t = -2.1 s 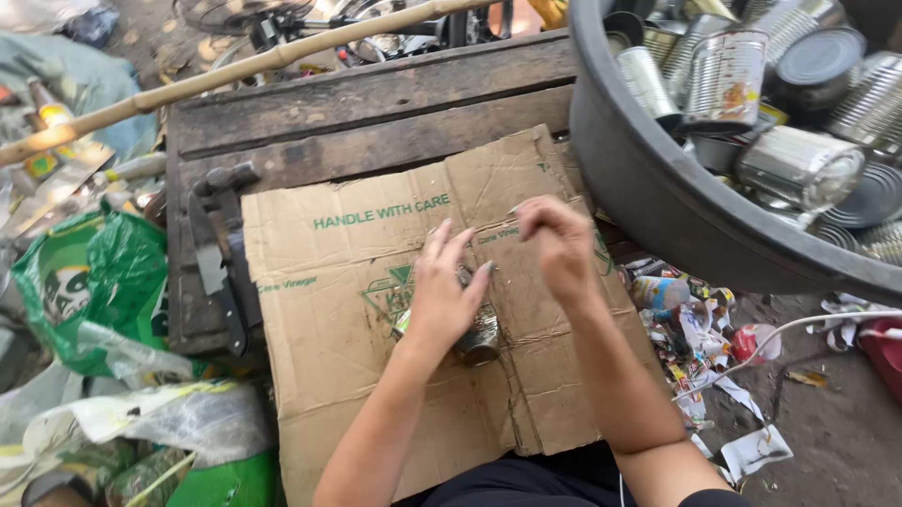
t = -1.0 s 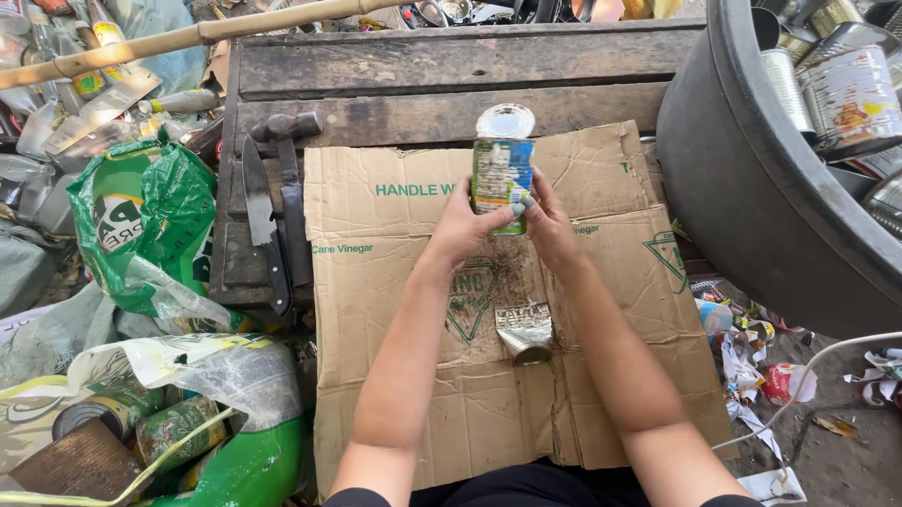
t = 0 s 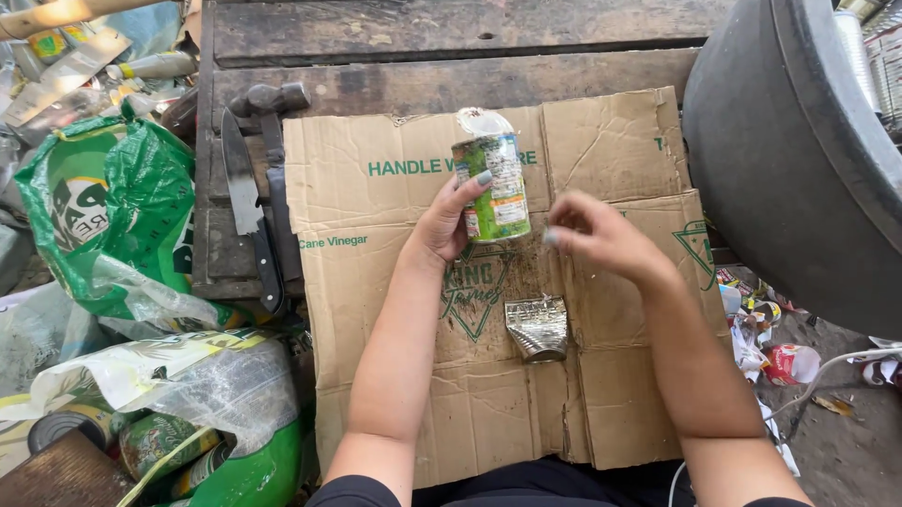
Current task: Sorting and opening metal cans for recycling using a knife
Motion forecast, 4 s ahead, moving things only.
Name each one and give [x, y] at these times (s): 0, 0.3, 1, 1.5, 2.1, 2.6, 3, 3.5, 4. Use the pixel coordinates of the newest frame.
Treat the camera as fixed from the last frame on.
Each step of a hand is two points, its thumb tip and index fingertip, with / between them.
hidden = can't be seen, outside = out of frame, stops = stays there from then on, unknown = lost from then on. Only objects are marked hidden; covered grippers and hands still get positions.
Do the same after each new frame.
green and blue labeled tin can with open lid: [493, 189] [499, 194] [504, 201] [509, 206] [519, 208] [524, 208] [524, 211] [526, 211] [531, 215]
small crushed silver can: [537, 328] [529, 331] outside hidden hidden hidden hidden hidden hidden
left hand: [494, 176]/[494, 159] [496, 181]/[500, 165] [494, 195]/[509, 178] [518, 220]/[497, 164] [532, 207]/[502, 171] [532, 199]/[505, 179] [537, 201]/[502, 178] [538, 208]/[500, 178] [536, 219]/[500, 185]
right hand: [550, 240]/[548, 222] [537, 361]/[512, 297] outside [521, 177]/[531, 137] [533, 174]/[520, 151] [534, 170]/[521, 168] [537, 184]/[523, 167] [535, 182]/[523, 164] [553, 186]/[539, 164]

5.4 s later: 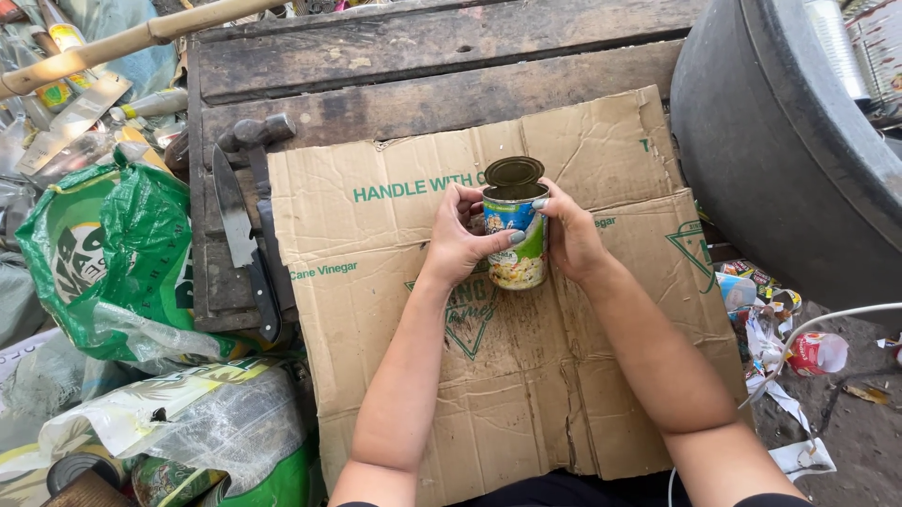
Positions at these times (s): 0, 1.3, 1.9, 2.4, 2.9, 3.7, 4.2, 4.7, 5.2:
left hand: [521, 238]/[481, 200] [520, 233]/[481, 199] [516, 221]/[472, 184] [518, 224]/[476, 183] [521, 224]/[477, 183] [505, 230]/[483, 176] [507, 215]/[474, 168] [508, 210]/[478, 175] [512, 210]/[474, 174]
right hand: [540, 209]/[528, 182] [536, 235]/[524, 179] [547, 192]/[541, 158] [523, 200]/[528, 196] [531, 195]/[533, 203] [877, 152]/[869, 171] [512, 208]/[520, 147] [517, 204]/[518, 169] [524, 195]/[518, 175]

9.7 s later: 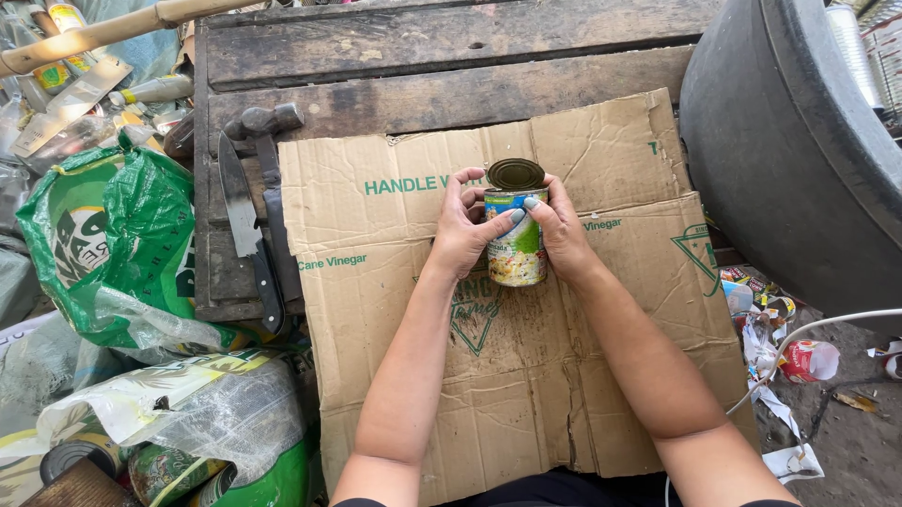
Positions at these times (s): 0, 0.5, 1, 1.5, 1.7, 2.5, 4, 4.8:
green and blue labeled tin can with open lid: [516, 237] [516, 236] [514, 235] [513, 236] [513, 238] [506, 240] [517, 208] [508, 203]
left hand: [521, 216]/[482, 173] [519, 213]/[480, 172] [517, 211]/[479, 172] [517, 214]/[482, 171] [519, 216]/[483, 173] [509, 213]/[485, 172] [533, 220]/[495, 174] [512, 186]/[480, 163]
right hand: [530, 196]/[527, 177] [527, 199]/[523, 175] [529, 206]/[524, 172] [526, 203]/[524, 175] [529, 198]/[525, 177] [528, 201]/[515, 173] [527, 198]/[541, 162] [514, 212]/[526, 160]

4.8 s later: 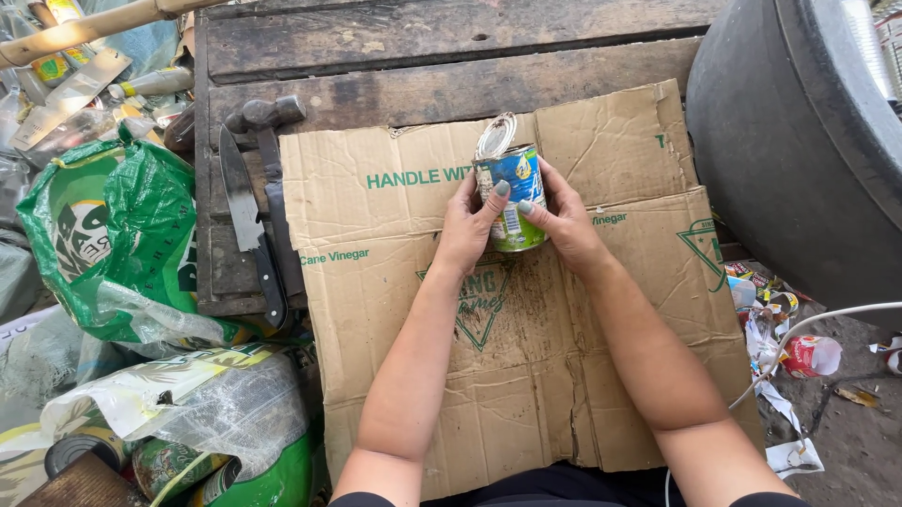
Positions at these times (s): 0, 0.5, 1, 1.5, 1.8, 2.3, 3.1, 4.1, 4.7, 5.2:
green and blue labeled tin can with open lid: [512, 199] [515, 199] [525, 196] [523, 202] [531, 198] [532, 191] [528, 211] [526, 214] [522, 212] [522, 206]
left hand: [517, 182]/[484, 158] [509, 191]/[485, 153] [512, 195]/[488, 156] [524, 199]/[493, 164] [529, 200]/[500, 167] [531, 207]/[516, 180] [544, 234]/[510, 184] [544, 233]/[512, 189] [539, 224]/[512, 189] [534, 218]/[512, 189]
right hand: [518, 208]/[530, 155] [530, 204]/[530, 153] [554, 188]/[538, 159] [534, 198]/[529, 172] [549, 192]/[534, 166] [567, 173]/[537, 168] [563, 185]/[560, 147] [558, 187]/[556, 155] [549, 193]/[553, 150] [564, 200]/[552, 149]

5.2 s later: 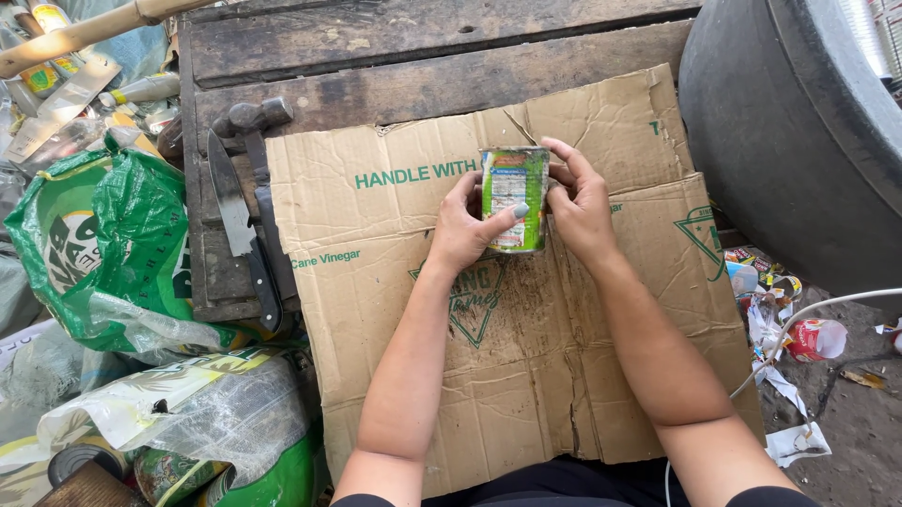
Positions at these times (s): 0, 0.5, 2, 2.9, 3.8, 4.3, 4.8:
green and blue labeled tin can with open lid: [513, 200] [496, 177] [506, 187] [503, 180] [490, 157] stops
left hand: [525, 213]/[502, 183] [507, 190]/[484, 165] [522, 200]/[491, 164] [522, 197]/[482, 156] [518, 219]/[465, 144] [520, 217]/[473, 145] [514, 216]/[479, 151]
right hand: [555, 193]/[541, 141] [524, 224]/[527, 142] [531, 236]/[535, 171] [536, 212]/[539, 163] [522, 210]/[531, 141] [519, 207]/[531, 146] [533, 195]/[522, 143]

